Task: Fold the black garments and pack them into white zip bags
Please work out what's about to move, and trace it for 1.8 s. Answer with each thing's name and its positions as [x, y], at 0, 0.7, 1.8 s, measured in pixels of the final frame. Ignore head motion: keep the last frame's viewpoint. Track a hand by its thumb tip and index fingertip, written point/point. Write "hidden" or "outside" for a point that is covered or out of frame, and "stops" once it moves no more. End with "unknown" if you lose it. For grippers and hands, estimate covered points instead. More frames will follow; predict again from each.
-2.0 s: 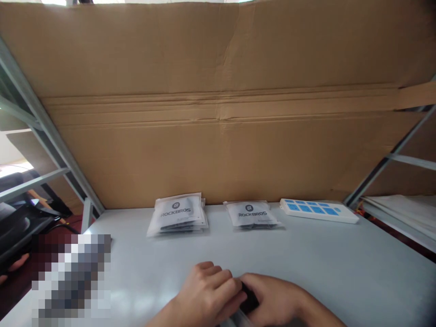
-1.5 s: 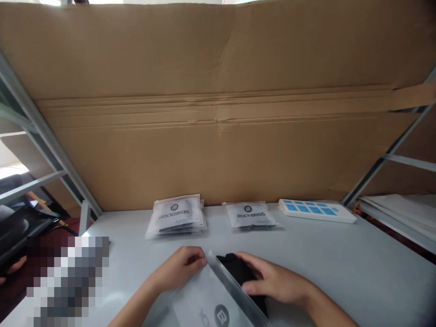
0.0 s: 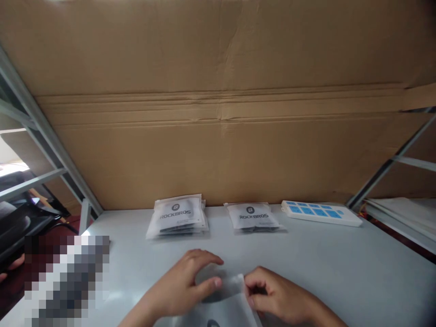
white ROCKBROS zip bag: [219, 311] [219, 315] [239, 292]
left hand: [217, 279]/[222, 265] [227, 286]/[230, 287] [195, 269]/[190, 270]
right hand: [246, 307]/[255, 310] [228, 294]/[230, 310] [254, 242]/[263, 259]

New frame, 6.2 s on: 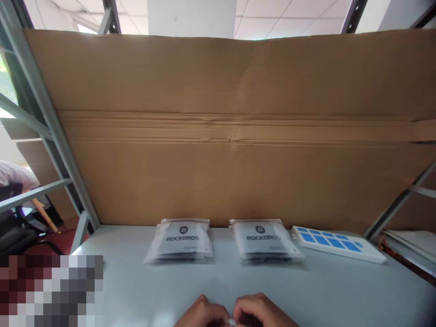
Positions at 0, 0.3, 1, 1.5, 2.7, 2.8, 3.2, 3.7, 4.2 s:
white ROCKBROS zip bag: hidden outside [240, 324] outside outside stops
black garment: hidden hidden [242, 320] outside outside outside outside outside outside

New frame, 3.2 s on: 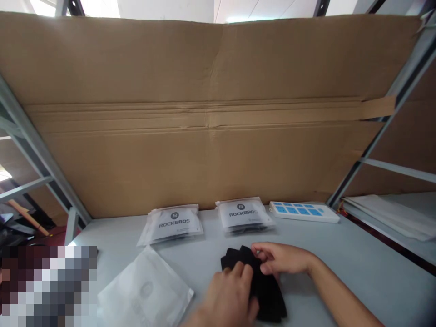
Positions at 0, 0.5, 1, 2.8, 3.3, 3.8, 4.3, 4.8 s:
black garment: [258, 283] [244, 282] [251, 287] [237, 294] [244, 302] [232, 293] [232, 291] [234, 295]
left hand: [252, 305]/[251, 280] [193, 313]/[211, 284] [226, 299]/[253, 277] [201, 326]/[210, 315] [207, 326]/[216, 307] [198, 252]/[203, 249] [189, 255]/[190, 261] [205, 254]/[206, 249]
right hand: [257, 276]/[255, 263] [268, 272]/[261, 258] [269, 272]/[260, 258] [304, 323]/[283, 297] [280, 277]/[274, 278] [259, 243]/[258, 243] [260, 241]/[258, 242] [260, 241]/[258, 239]

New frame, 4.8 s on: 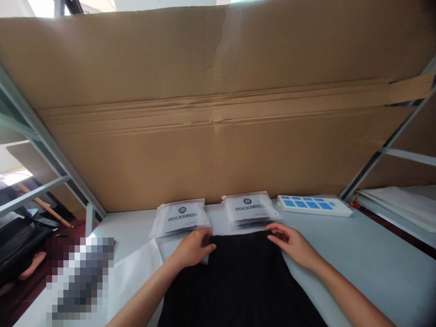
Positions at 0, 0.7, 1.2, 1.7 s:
black garment: [240, 283] [243, 295] [247, 292] [251, 288]
left hand: [212, 246]/[213, 241] [203, 305]/[224, 309] unknown
right hand: [266, 235]/[263, 232] [301, 291]/[290, 294] unknown

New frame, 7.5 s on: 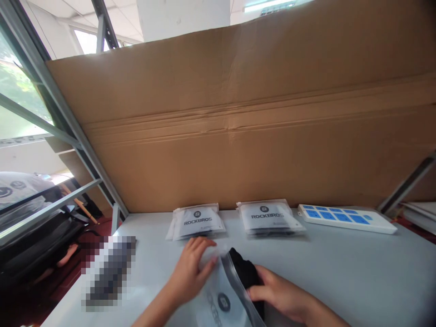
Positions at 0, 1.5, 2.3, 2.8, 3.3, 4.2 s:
white ROCKBROS zip bag: [219, 300] [228, 290] [236, 303] [242, 294] [248, 284] [273, 212]
black garment: [247, 280] [233, 287] hidden hidden [247, 280] hidden
left hand: [215, 258]/[219, 253] [215, 238]/[212, 249] [243, 275]/[246, 276] [227, 269]/[230, 273] [210, 270]/[210, 270] [197, 236]/[201, 231]
right hand: [247, 301]/[230, 280] [244, 286]/[237, 265] [236, 282]/[246, 291] [243, 257]/[252, 269] [256, 239]/[266, 253] [288, 217]/[291, 213]

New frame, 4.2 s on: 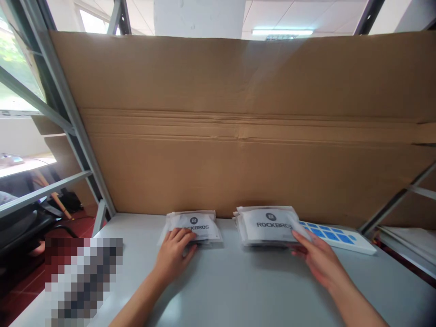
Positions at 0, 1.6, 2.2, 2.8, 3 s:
white ROCKBROS zip bag with garment: [194, 227] [240, 309] [244, 319] [245, 323] [238, 316]
left hand: [193, 244]/[198, 239] outside/[234, 324] [222, 290]/[218, 298] [220, 294]/[214, 306] [206, 273]/[199, 285]
right hand: [287, 232]/[288, 227] [242, 287]/[236, 274] [246, 309]/[239, 296] [249, 307]/[250, 312] [260, 298]/[263, 304]

